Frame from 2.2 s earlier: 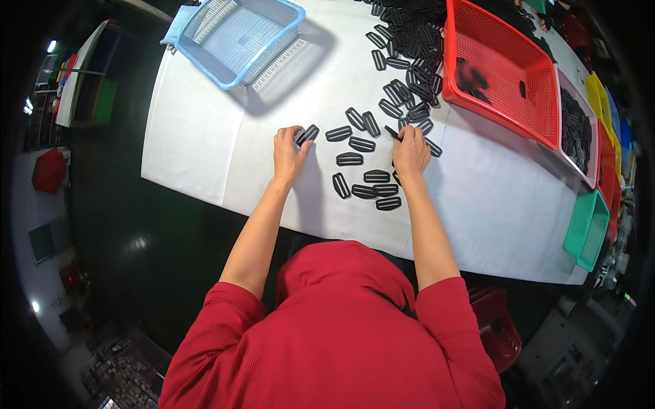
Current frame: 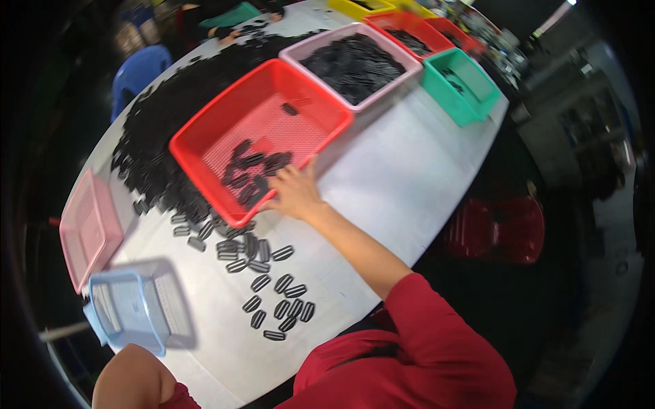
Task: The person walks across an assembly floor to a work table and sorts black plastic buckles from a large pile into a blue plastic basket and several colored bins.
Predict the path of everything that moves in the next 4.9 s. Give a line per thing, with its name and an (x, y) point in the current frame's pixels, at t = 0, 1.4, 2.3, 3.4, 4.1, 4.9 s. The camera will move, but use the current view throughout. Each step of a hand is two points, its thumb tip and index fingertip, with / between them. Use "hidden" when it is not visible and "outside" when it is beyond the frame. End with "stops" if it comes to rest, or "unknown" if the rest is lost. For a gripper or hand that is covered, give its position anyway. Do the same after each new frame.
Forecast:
blue plastic basket: (128, 310) (128, 310) (128, 310) (128, 300) (161, 326) (380, 360)
bunch of black plastic buckles: hidden (189, 180) (239, 246) (263, 270) stops
left hand: outside (152, 162)/(150, 157) (213, 232)/(210, 219) (143, 329)/(143, 335) (189, 376)/(155, 362) (335, 387)/(306, 379)
right hand: (272, 209)/(285, 183) (198, 165)/(213, 146) (229, 232)/(230, 220) (385, 205)/(383, 199) (376, 228)/(372, 219) (426, 304)/(422, 295)

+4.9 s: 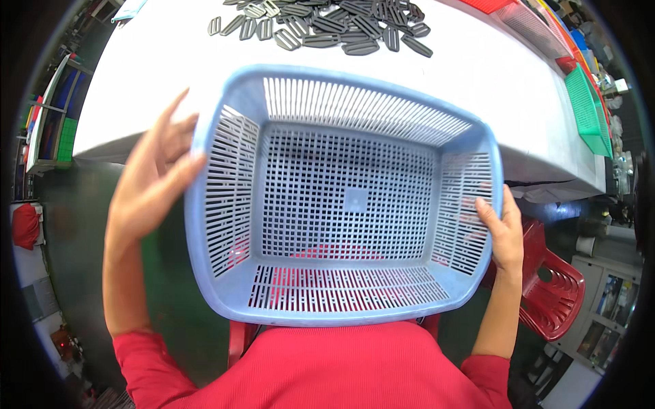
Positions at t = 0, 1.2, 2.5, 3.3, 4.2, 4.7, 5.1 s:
black plastic buckle: hidden hidden (406, 32) (333, 39) stops
black plastic buckle: hidden (269, 27) (269, 27) (269, 27) (269, 27) (269, 51) (266, 58)
black plastic buckle: hidden hidden hidden hidden (317, 34) (308, 51) (312, 46)
left hand: (209, 159)/(197, 94) (311, 74)/(328, 52) outside/(432, 38) unknown
right hand: (479, 200)/(479, 187) (427, 94)/(434, 43) (411, 57)/(411, 52) (421, 50)/(422, 40) (335, 51)/(332, 35) (325, 55)/(318, 45) (354, 29)/(346, 21)

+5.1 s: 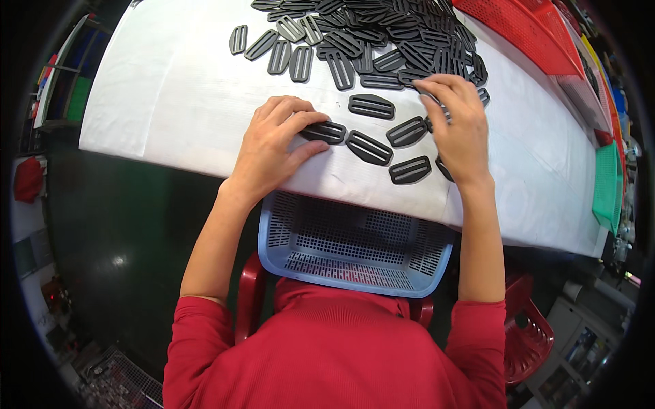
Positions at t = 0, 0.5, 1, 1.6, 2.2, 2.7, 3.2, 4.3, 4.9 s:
black plastic buckle: hidden hidden hidden hidden (390, 148) (370, 135) (386, 163) (378, 160) (378, 160)
black plastic buckle: hidden hidden hidden hidden (429, 154) (432, 161) (435, 173) stops
black plastic buckle: hidden hidden hidden hidden (453, 121) (453, 121) (453, 121) hidden (483, 141)
left hand: (317, 146)/(325, 116) (379, 154)/(391, 107) (370, 240)/(397, 213) (395, 117)/(404, 80) (363, 138)/(366, 107) (320, 129)/(328, 109) (374, 161)/(382, 144) (379, 127)/(393, 107) (306, 104)/(313, 83)
right hand: (424, 101)/(418, 86) (456, 153)/(462, 131) (403, 242)/(402, 218) (412, 134)/(421, 97) (426, 162)/(437, 137) (435, 167)/(440, 147) (420, 146)/(424, 129) (431, 121)/(436, 104) (445, 141)/(458, 129)

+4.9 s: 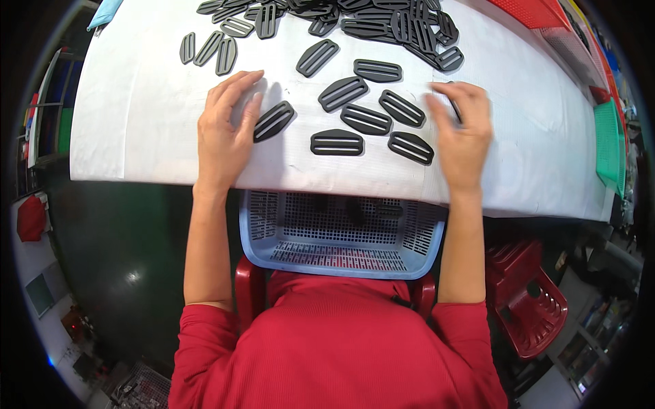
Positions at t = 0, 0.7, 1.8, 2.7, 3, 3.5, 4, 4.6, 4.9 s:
black plastic buckle: (272, 121) (284, 107) hidden hidden hidden hidden hidden hidden hidden
black plastic buckle: (454, 104) (430, 95) hidden hidden hidden hidden hidden hidden hidden
black plastic buckle: hidden hidden hidden (370, 151) (374, 169) (336, 160) stops
black plastic buckle: hidden hidden hidden (347, 122) (338, 113) (341, 116) (348, 138) stops
black plastic buckle: hidden hidden hidden (387, 100) (381, 107) (439, 137) stops
black plastic buckle: hidden hidden hidden (388, 79) (388, 79) (388, 79) (428, 75) hidden hidden
black plastic buckle: hidden hidden hidden (271, 78) (271, 78) (271, 78) (271, 79) (271, 79) (278, 109)
black plastic buckle: hidden hidden hidden (346, 66) (346, 66) (346, 66) (350, 68) (335, 112) (335, 112)
black plastic buckle: hidden hidden hidden (361, 49) (361, 49) (361, 49) (361, 49) (361, 49) (369, 75)
left hand: (254, 99)/(258, 76) (307, 96)/(297, 50) (342, 118)/(352, 82) (338, 143)/(354, 111) (349, 173)/(374, 152) (325, 129)/(335, 109) (328, 82)/(337, 59) (273, 77)/(261, 57) (277, 111)/(280, 87)
right hand: (412, 110)/(425, 95) (421, 124)/(440, 88) (409, 26)/(408, 12) (415, 134)/(404, 110) (399, 110)/(379, 92) (437, 121)/(431, 104) (429, 72)/(432, 57) (374, 74)/(375, 57) (376, 78)/(367, 62)

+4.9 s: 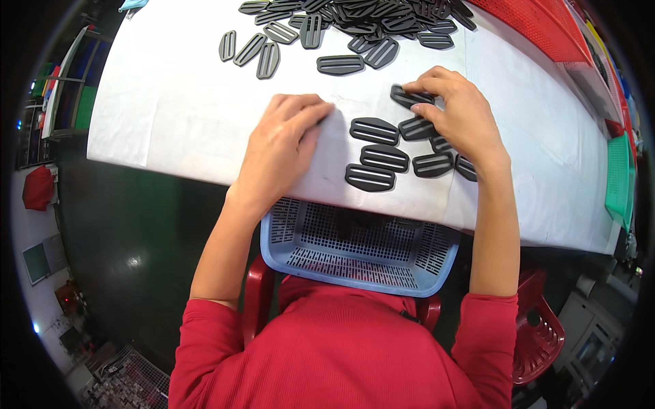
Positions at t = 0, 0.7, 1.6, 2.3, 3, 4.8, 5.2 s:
black plastic buckle: (319, 118) (327, 136) (327, 133) (332, 134) (324, 138) hidden hidden
black plastic buckle: (382, 53) (418, 71) (419, 70) (419, 69) (419, 69) hidden hidden
black plastic buckle: (442, 143) (442, 143) (442, 143) (442, 143) (466, 131) hidden hidden
left hand: (318, 120)/(325, 96) (319, 65)/(320, 51) (321, 147)/(319, 118) (314, 135)/(316, 129) (326, 144)/(330, 133) outside (283, 16)/(285, 8)
right hand: (416, 100)/(410, 84) (428, 80)/(425, 64) (412, 85)/(418, 63) (476, 182)/(485, 165) (464, 142)/(466, 128) (387, 199)/(396, 160) (381, 201)/(393, 155)

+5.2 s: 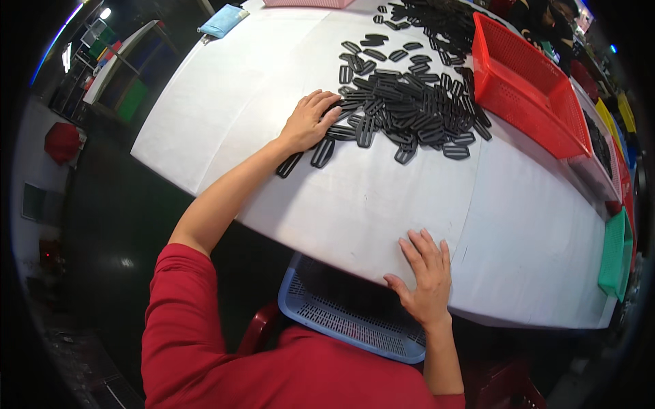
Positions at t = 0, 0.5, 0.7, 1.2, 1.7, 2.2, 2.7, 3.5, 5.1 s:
black plastic buckle: hidden (369, 233) (368, 233) (379, 251) stops
black plastic buckle: hidden hidden (395, 226) (422, 260) stops
black plastic buckle: hidden hidden (393, 203) (393, 203) (393, 207) (382, 219) stops
black plastic buckle: hidden hidden (419, 203) (419, 203) (418, 200) (407, 237) stops
black plastic buckle: hidden hidden (408, 170) (408, 170) (408, 170) (410, 170) (387, 184) (379, 185) (379, 185)
black plastic buckle: hidden hidden (432, 183) (432, 183) (432, 183) (432, 181) (413, 211) (413, 211) (418, 208)
black plastic buckle: hidden hidden (459, 191) (459, 191) (459, 191) (458, 191) (457, 191) (480, 219) hidden
black plastic buckle: hidden hidden (444, 209) (449, 215) (449, 215) (449, 215) (449, 215) (441, 224) hidden
left hand: (338, 107)/(340, 97) (404, 167)/(407, 153) (369, 208)/(373, 186) (369, 259)/(381, 241) (390, 222)/(395, 201) (402, 182)/(406, 170) (380, 176)/(384, 168) (441, 175)/(443, 164) (227, 198)/(259, 111)
right hand: (387, 276)/(402, 242) (388, 236)/(417, 202) (421, 236)/(440, 212) (427, 268)/(431, 253) (418, 218)/(424, 205) (432, 191)/(438, 179) (453, 189)/(457, 180) (431, 226)/(446, 217) (412, 220)/(418, 193)

